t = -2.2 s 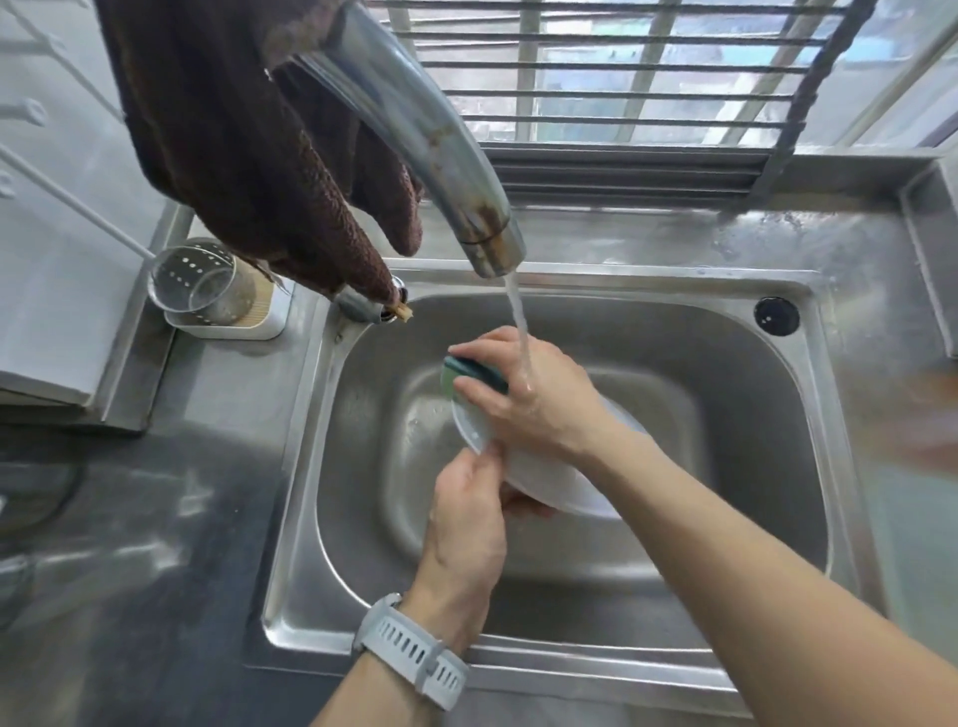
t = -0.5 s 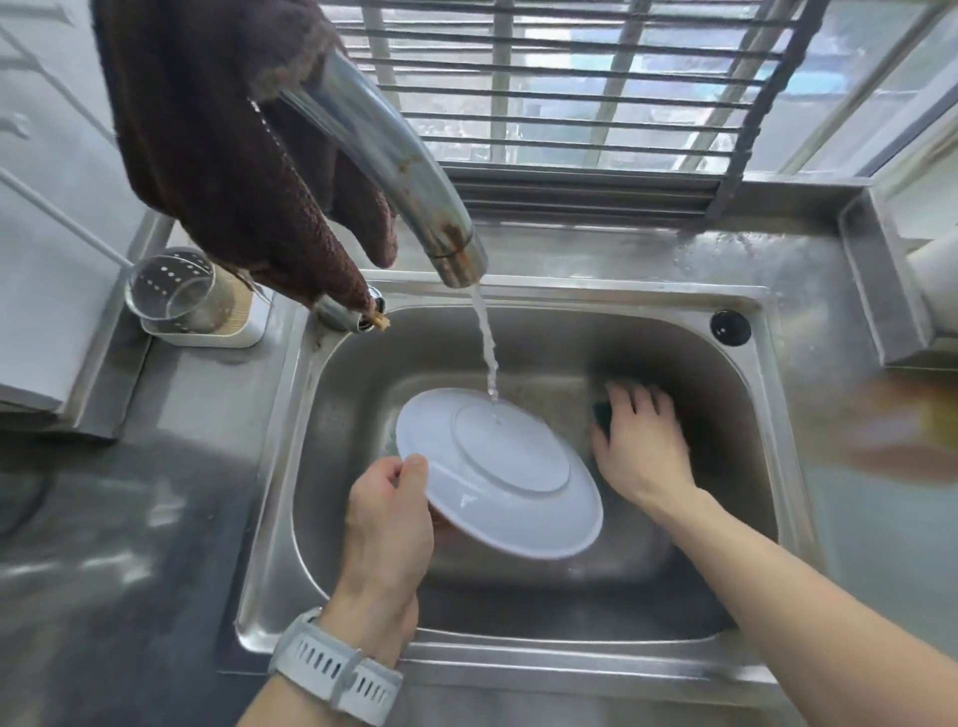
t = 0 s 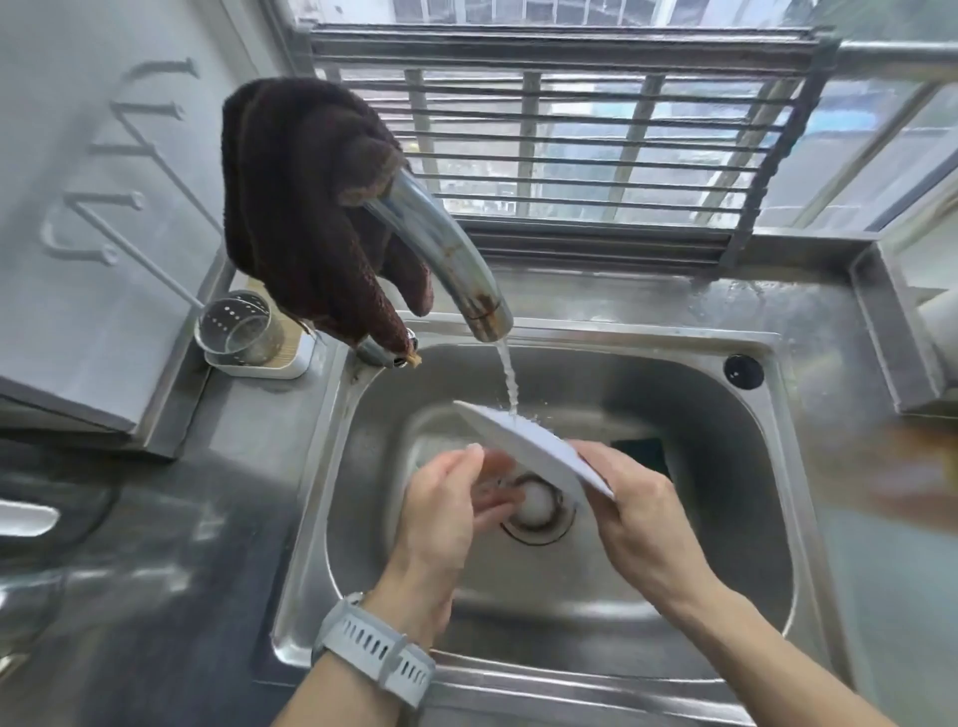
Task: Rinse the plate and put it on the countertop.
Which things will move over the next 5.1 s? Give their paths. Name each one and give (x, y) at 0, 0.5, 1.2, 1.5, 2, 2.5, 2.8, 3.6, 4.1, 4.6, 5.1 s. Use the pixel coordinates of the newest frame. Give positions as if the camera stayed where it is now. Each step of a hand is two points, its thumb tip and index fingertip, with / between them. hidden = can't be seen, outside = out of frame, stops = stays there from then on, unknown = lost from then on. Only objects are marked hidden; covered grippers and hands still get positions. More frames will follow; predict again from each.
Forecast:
white round plate: (534, 448) (526, 479) (502, 489) (534, 488) (530, 481) (564, 449) (522, 464) (525, 480) (471, 451) (499, 526) (550, 459)
left hand: (473, 455)/(500, 461) (455, 463)/(453, 451) (403, 445)/(427, 445) (429, 446)/(449, 443) (426, 437)/(446, 446) (452, 408)/(458, 421) (587, 548)/(589, 476) (566, 533)/(565, 464) (519, 537)/(525, 477) (528, 467)/(535, 412) (491, 434)/(486, 439)
right hand: (578, 462)/(554, 452) (569, 472)/(584, 484) (524, 496)/(539, 434) (507, 454)/(516, 397) (491, 518)/(484, 454) (629, 454)/(622, 448) (594, 466)/(581, 466) (595, 481)/(581, 477) (538, 476)/(519, 469) (567, 478)/(549, 493) (626, 451)/(607, 452)

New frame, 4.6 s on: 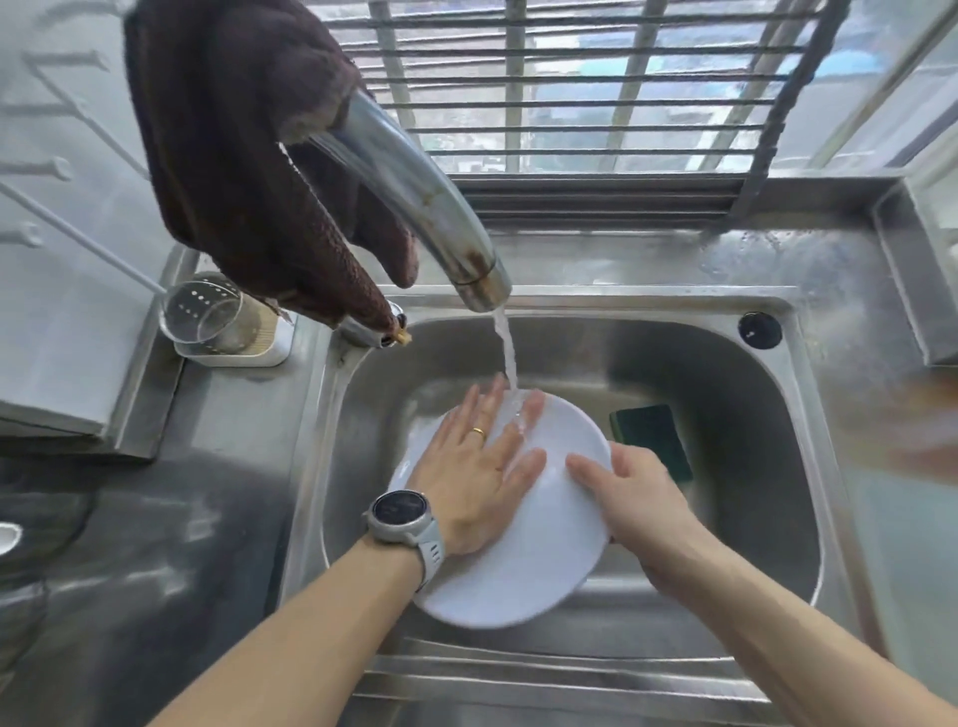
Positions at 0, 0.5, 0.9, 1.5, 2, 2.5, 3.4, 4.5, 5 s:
white round plate: (506, 510) (557, 437) (475, 451) (530, 463) (528, 459) (521, 452) (516, 474) (494, 411) (528, 465)
left hand: (533, 446)/(538, 387) (491, 414)/(487, 418) (422, 411)/(440, 433) (414, 421)/(452, 449) (441, 427)/(454, 455) (485, 428)/(509, 423) (451, 452)/(474, 430) (471, 401)/(459, 412) (408, 442)/(450, 456)
right hand: (575, 455)/(557, 472) (639, 424)/(618, 426) (530, 429)/(515, 456) (435, 452)/(424, 393) (603, 434)/(595, 419) (519, 547)/(511, 468) (557, 355)/(559, 385) (583, 373)/(542, 416) (587, 372)/(616, 412)

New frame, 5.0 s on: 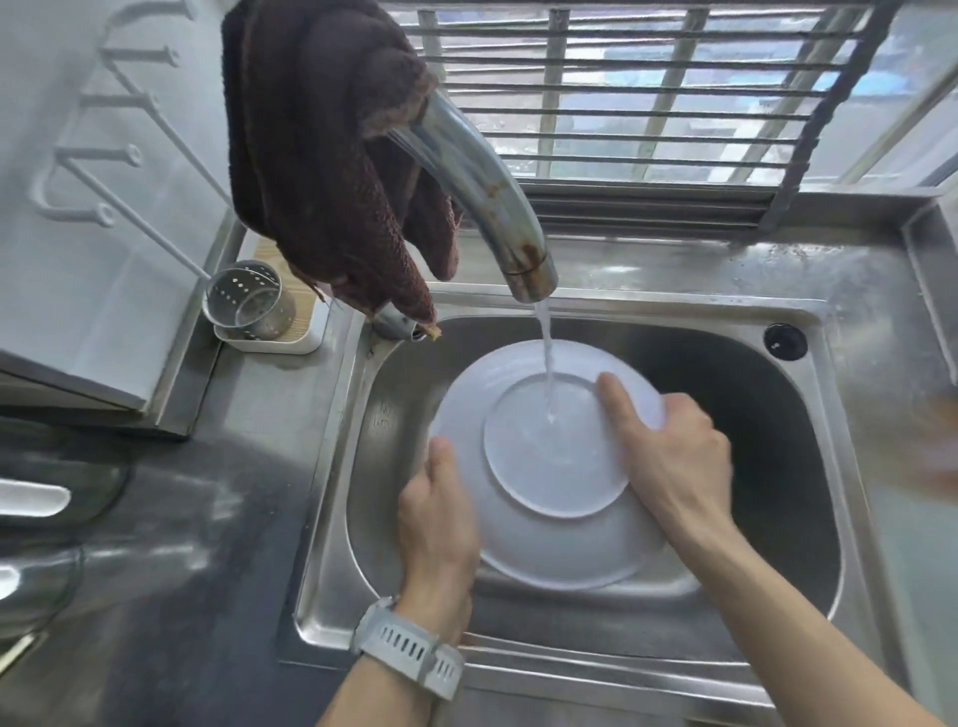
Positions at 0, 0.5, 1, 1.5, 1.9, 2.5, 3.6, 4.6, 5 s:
white round plate: (549, 462) (571, 445) (563, 451) (519, 460) (557, 476) (523, 455) hidden outside (941, 712)
left hand: (434, 433)/(473, 450) (479, 381)/(564, 411) (492, 437)/(493, 439) (451, 415)/(457, 428) (456, 454)/(470, 484) (421, 429)/(421, 411) unknown
right hand: (613, 373)/(637, 416) (606, 492)/(612, 502) (646, 441)/(671, 406) (569, 446)/(555, 453) (656, 401)/(657, 434) (613, 458)/(612, 435) unknown

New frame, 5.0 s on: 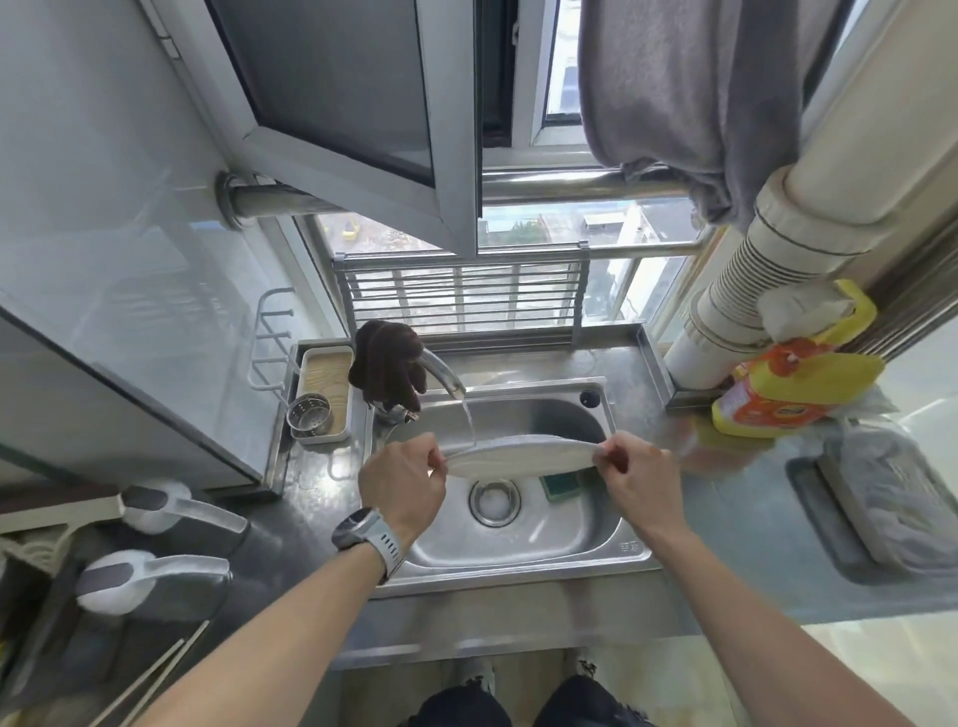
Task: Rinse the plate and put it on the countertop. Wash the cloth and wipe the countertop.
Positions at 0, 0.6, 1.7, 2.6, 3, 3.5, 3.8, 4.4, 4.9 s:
white round plate: (522, 456) (564, 457) (762, 521) hidden hidden (726, 487) stops
dark brown cloth: (388, 363) (388, 363) (388, 363) (388, 357) (382, 356) (470, 443) (465, 440) (482, 435) (460, 435)
left hand: (442, 458)/(437, 468) (490, 442)/(483, 452) (720, 523)/(688, 502) (366, 365)/(396, 377) (352, 407)/(356, 395) (447, 454)/(441, 460) (451, 423)/(474, 433) (474, 399)/(486, 414) (452, 399)/(453, 420)
right hand: (598, 454)/(600, 465) (642, 465)/(650, 479) (811, 511)/(816, 512) (393, 337)/(399, 361) (425, 300)/(423, 290) (509, 401)/(515, 392) (469, 424)/(470, 406) (474, 387)/(457, 410) (447, 408)/(449, 420)

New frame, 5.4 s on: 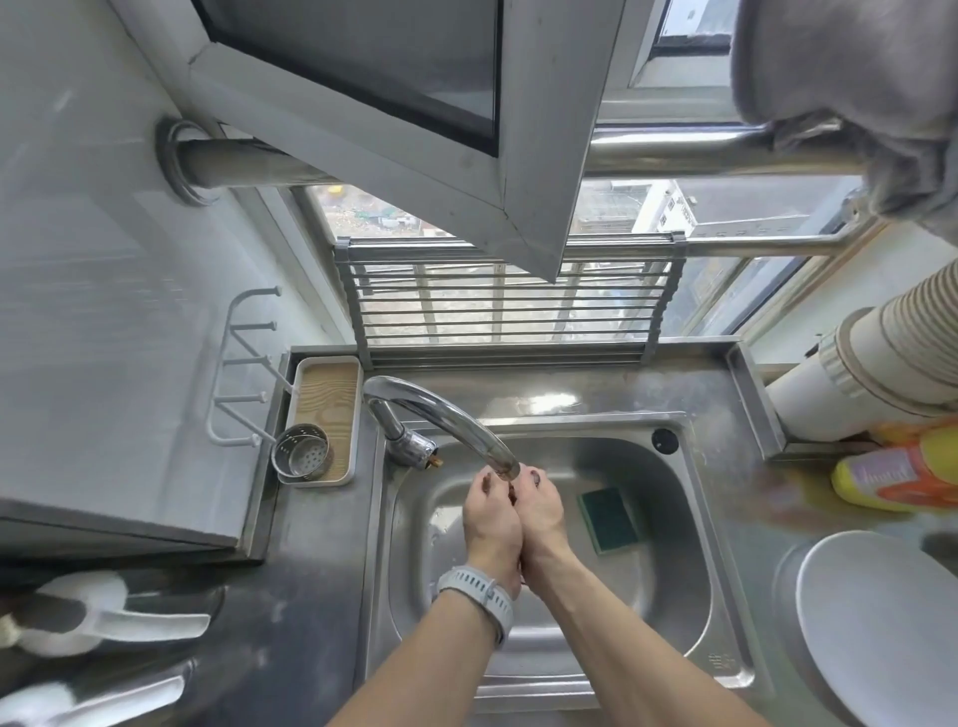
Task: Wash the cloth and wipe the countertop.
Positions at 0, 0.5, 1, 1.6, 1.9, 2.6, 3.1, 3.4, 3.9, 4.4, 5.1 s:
green scouring sponge: (609, 519) (609, 519) (609, 519) (609, 519) (609, 519) (600, 509) (630, 423) (626, 389) (636, 388) stops
dark brown cloth: (512, 495) (532, 534) (532, 558) (532, 587) (532, 602) (559, 600) (632, 517) (630, 449) (691, 464) outside (839, 496)
yellow detergent bottle with red pump: (903, 474) (903, 474) (903, 474) (903, 474) (903, 474) (903, 474) (903, 474) (903, 474) (903, 474) outside (812, 435)
left hand: (503, 484)/(521, 475) (519, 479)/(521, 454) (510, 473)/(536, 493) (509, 502)/(532, 514) (539, 521)/(541, 532) (560, 549)/(561, 565) (633, 473)/(624, 454) (623, 413)/(608, 391) (693, 420)/(698, 412) outside (848, 440)/(866, 396)
right hand: (508, 473)/(497, 484) (522, 478)/(494, 475) (505, 467)/(488, 495) (516, 511)/(509, 531) (528, 512)/(504, 541) (594, 525)/(618, 500) (661, 448)/(647, 415) (663, 393)/(637, 372) (761, 448)/(754, 413) outside outside

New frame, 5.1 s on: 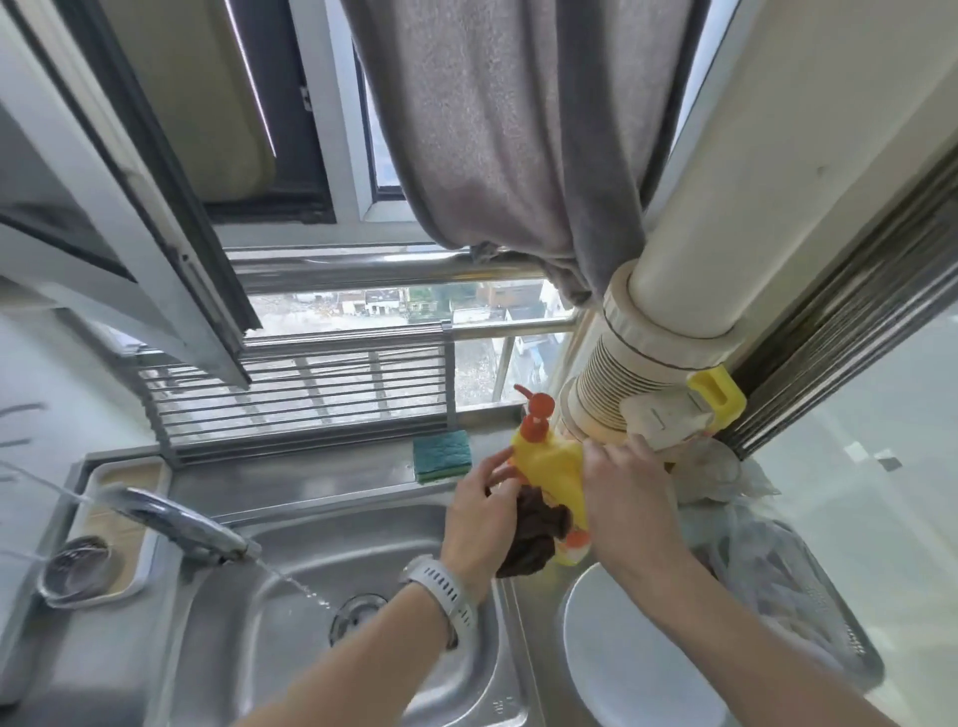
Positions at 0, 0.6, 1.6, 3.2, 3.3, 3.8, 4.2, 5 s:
white round plate: (641, 660) (641, 660) (640, 668) hidden hidden (696, 565) (690, 550) (766, 541)
dark brown cloth: (531, 532) (476, 500) (540, 519) hidden hidden (680, 706) (702, 726) outside
yellow detergent bottle with red pump: (557, 480) (515, 434) stops
left hand: (516, 487)/(528, 450) (460, 460)/(466, 460) (520, 542)/(528, 508) unknown
right hand: (608, 538)/(594, 497) (534, 412)/(533, 416) (687, 659)/(725, 657) unknown

